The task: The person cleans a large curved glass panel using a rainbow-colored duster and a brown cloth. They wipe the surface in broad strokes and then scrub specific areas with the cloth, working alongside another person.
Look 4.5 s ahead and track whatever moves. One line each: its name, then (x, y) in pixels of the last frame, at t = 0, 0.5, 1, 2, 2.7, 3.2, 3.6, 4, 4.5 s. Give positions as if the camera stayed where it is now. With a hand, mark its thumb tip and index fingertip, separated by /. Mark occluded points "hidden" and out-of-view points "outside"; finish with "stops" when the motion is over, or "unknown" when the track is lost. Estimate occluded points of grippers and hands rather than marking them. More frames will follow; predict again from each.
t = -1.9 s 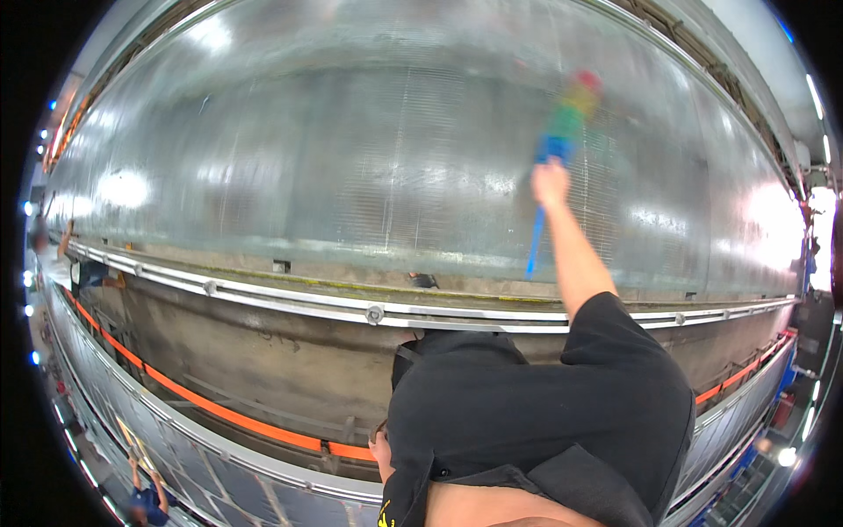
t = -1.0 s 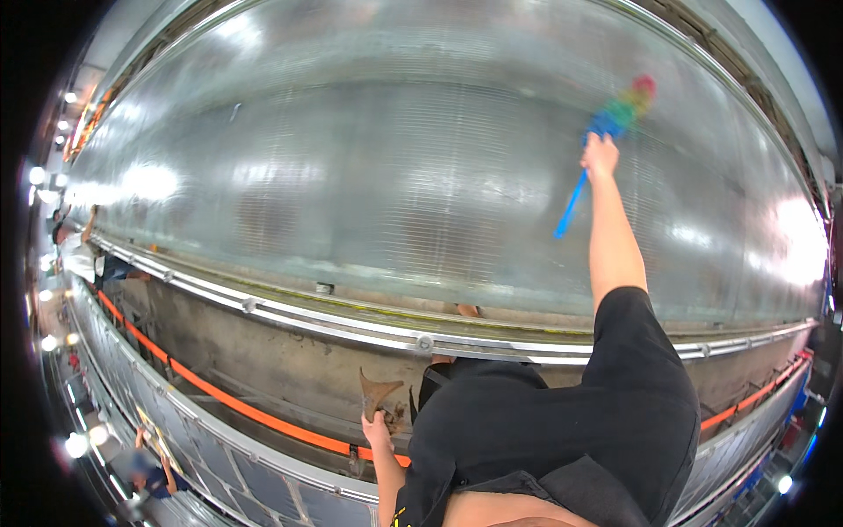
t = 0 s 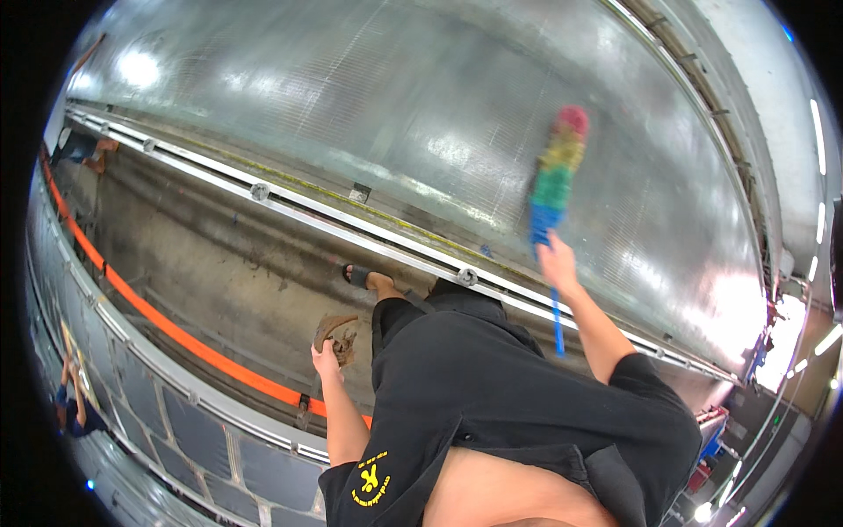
rainbow duster with blue handle: (549, 204) (344, 140) (503, 172) (559, 220) (232, 119) (475, 72) (206, 72) (413, 43) (176, 87)
brown cloth: (337, 337) (300, 359) (294, 347) (244, 271) (211, 314) (221, 311) (190, 284) (197, 241) (176, 272)
left hand: (330, 340)/(323, 335) (292, 357)/(287, 353) (287, 343)/(281, 337) (236, 273)/(233, 268) (203, 310)/(202, 305) (213, 311)/(213, 308) (181, 277)/(181, 274) (189, 242)/(189, 238) (171, 275)/(171, 274)
right hand: (541, 247)/(548, 230) (380, 182)/(382, 159) (477, 209)/(491, 197) (523, 228)/(534, 234) (260, 139)/(265, 120) (448, 80)/(452, 87) (221, 89)/(227, 80) (385, 70)/(408, 69) (193, 99)/(198, 86)

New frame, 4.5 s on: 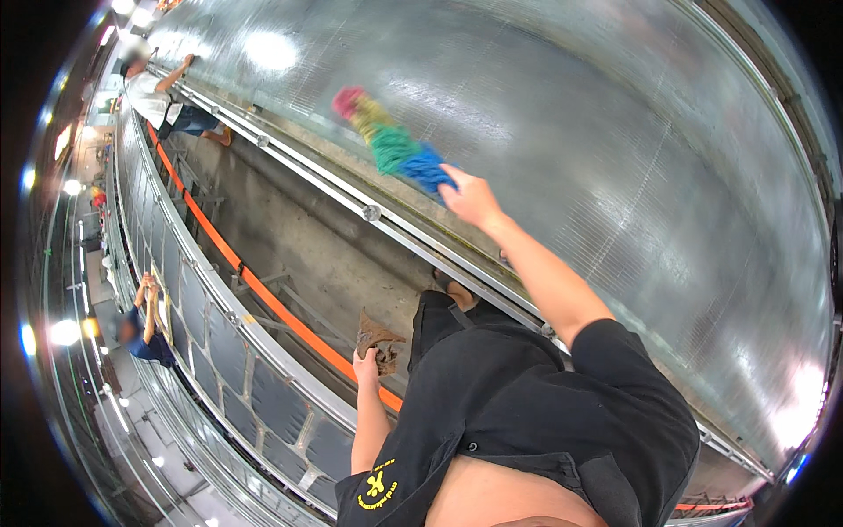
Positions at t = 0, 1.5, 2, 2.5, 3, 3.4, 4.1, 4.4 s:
rainbow duster with blue handle: (408, 157) (470, 44) (377, 20) (299, 79) (436, 119) (265, 113) (301, 88) (234, 88)
brown cloth: (378, 344) (305, 318) (277, 234) (286, 257) (282, 237) (267, 254) (246, 229) (232, 198)
left hand: (375, 349)/(368, 342) (302, 320)/(302, 317) (273, 235)/(273, 231) (276, 250)/(276, 246) (275, 238)/(276, 235) (261, 256)/(263, 254) (240, 227)/(243, 227) (227, 195)/(229, 194)
right hand: (443, 187)/(443, 165) (450, 73)/(460, 75) (387, 48)/(400, 38) (309, 105)/(314, 95) (426, 159)/(446, 145) (276, 133)/(282, 121) (298, 121)/(308, 108) (249, 97)/(254, 89)

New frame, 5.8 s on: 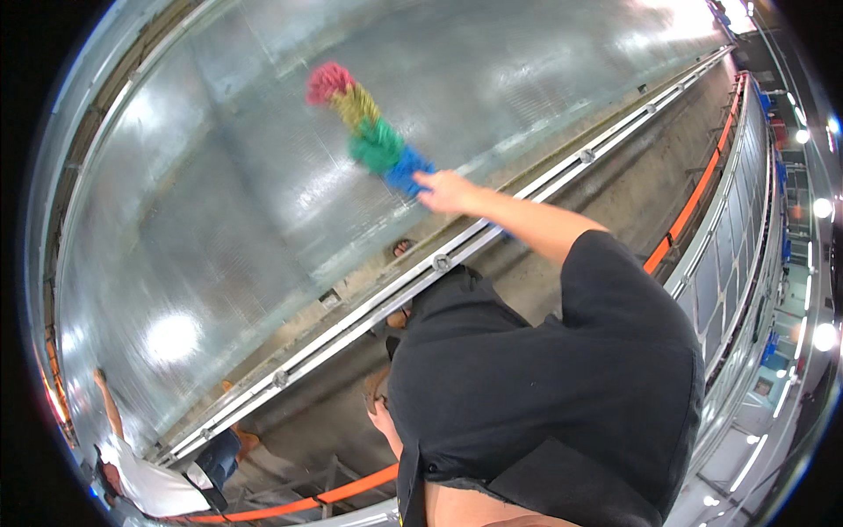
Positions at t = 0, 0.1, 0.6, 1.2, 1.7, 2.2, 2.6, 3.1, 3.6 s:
rainbow duster with blue handle: (394, 159) (350, 201) (260, 350) (298, 253) (291, 276) stops
brown cloth: (377, 389) (376, 401) (352, 417) (375, 400) (365, 395) (406, 269) (492, 126) (322, 231) (527, 96)
left hand: (380, 402)/(367, 396) (377, 409)/(366, 404) (351, 420)/(341, 415) (371, 409)/(348, 407) (366, 404)/(323, 403) (426, 284)/(372, 261) (410, 367)/(401, 365) (406, 400)/(402, 398) (401, 385)/(402, 383)
right hand: (419, 197)/(414, 175) (382, 233)/(369, 217) (294, 339)/(280, 334) (334, 286)/(319, 259) (355, 366)/(327, 318) (399, 265)/(379, 250) (487, 140)/(494, 113) (315, 260)/(307, 242) (527, 100)/(538, 95)

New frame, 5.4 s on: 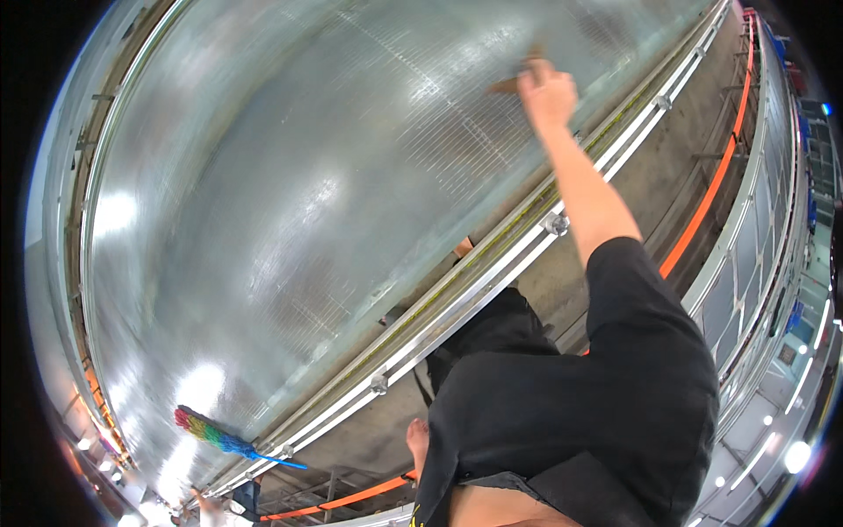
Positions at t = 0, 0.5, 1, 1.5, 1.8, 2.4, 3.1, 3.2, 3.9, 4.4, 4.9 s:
rainbow duster with blue handle: (221, 439) (221, 439) (221, 439) (221, 439) (221, 439) (221, 439) (221, 439) (221, 439) (221, 439) (223, 438) (254, 429)
brown cloth: (529, 72) (363, 195) (379, 181) (487, 69) (631, 14) outside (462, 221) (458, 354) (453, 449) (446, 439) (440, 432)
left hand: (412, 418)/(418, 416) (409, 408)/(408, 404) (446, 399)/(449, 397) (466, 368)/(467, 364) (515, 321)/(511, 323) (518, 316)/(512, 320) (505, 335)/(487, 328) (492, 388)/(465, 369) (443, 461)/(439, 448) (493, 443)/(495, 435) (433, 438)/(432, 433)
right hand: (497, 83)/(503, 73) (360, 204)/(351, 194) (384, 199)/(381, 180) (496, 81)/(489, 65) (630, 12)/(636, 13) outside (461, 236)/(433, 209) (458, 365)/(422, 349) (330, 469)/(335, 461) (261, 445)/(259, 438) (312, 441)/(300, 398)

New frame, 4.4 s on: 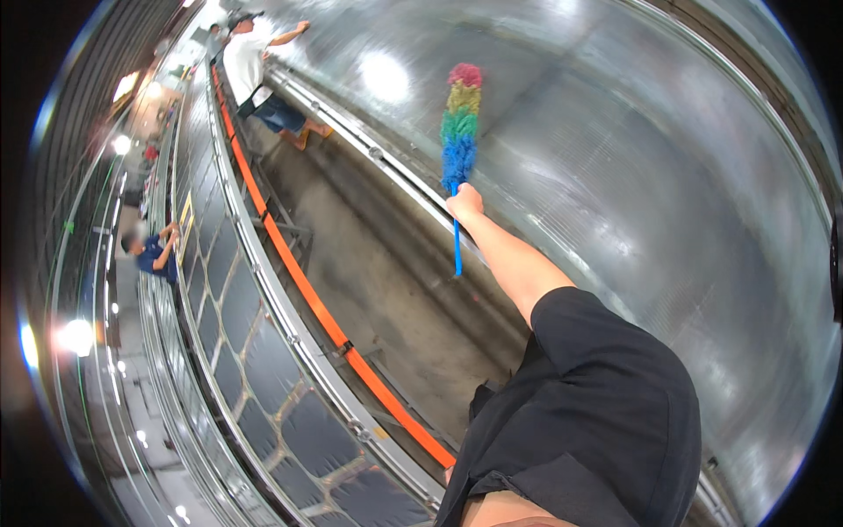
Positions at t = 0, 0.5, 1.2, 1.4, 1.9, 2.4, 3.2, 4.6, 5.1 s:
rainbow duster with blue handle: (458, 142) (647, 296) (750, 499) hidden (742, 470) (753, 478) (750, 442) (677, 283) (564, 262)
brown cloth: (467, 424) (459, 410) (533, 449) (551, 479) (584, 505) outside (527, 505) (481, 416) (433, 413)
left hand: (447, 462)/(455, 462) (456, 406)/(452, 400) (539, 453)/(526, 439) (560, 478)/(548, 470) (596, 502)/(585, 493) outside/(551, 522) (533, 501)/(524, 494) (478, 417)/(469, 407) (428, 398)/(423, 394)
right hand: (452, 199)/(457, 195) (636, 364)/(647, 340) (731, 507)/(734, 505) unknown

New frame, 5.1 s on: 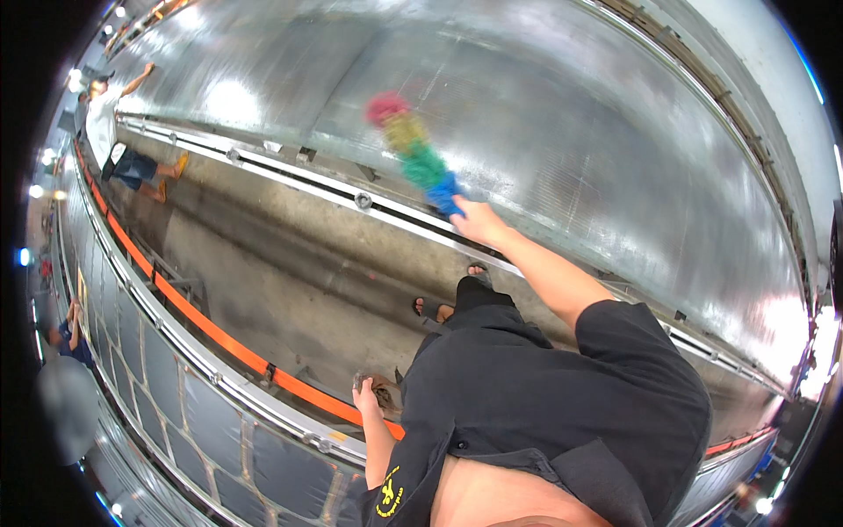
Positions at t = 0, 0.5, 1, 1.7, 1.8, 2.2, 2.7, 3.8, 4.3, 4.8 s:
rainbow duster with blue handle: (433, 179) (635, 149) (346, 147) (369, 123) (323, 144) (489, 60) (282, 96) (209, 98) (318, 117) (210, 95)
brown cloth: (382, 393) (361, 359) (297, 313) (305, 314) (304, 313) (293, 342) (262, 319) (192, 248) (201, 249) (189, 263)
left hand: (369, 380)/(362, 379) (363, 374)/(353, 371) (293, 306)/(286, 305) (305, 313)/(294, 312) (303, 313)/(292, 311) (291, 337)/(284, 339) (259, 312)/(259, 312) (189, 244)/(186, 246) (199, 240)/(199, 243) (186, 256)/(186, 258)
right hand: (454, 217)/(455, 198) (616, 157)/(625, 165) (374, 167)/(371, 153) (379, 156)/(381, 141) (352, 164)/(349, 152) (480, 82)/(490, 81) (288, 118)/(294, 110) (221, 105)/(227, 96) (300, 146)/(319, 137) (215, 107)/(224, 98)

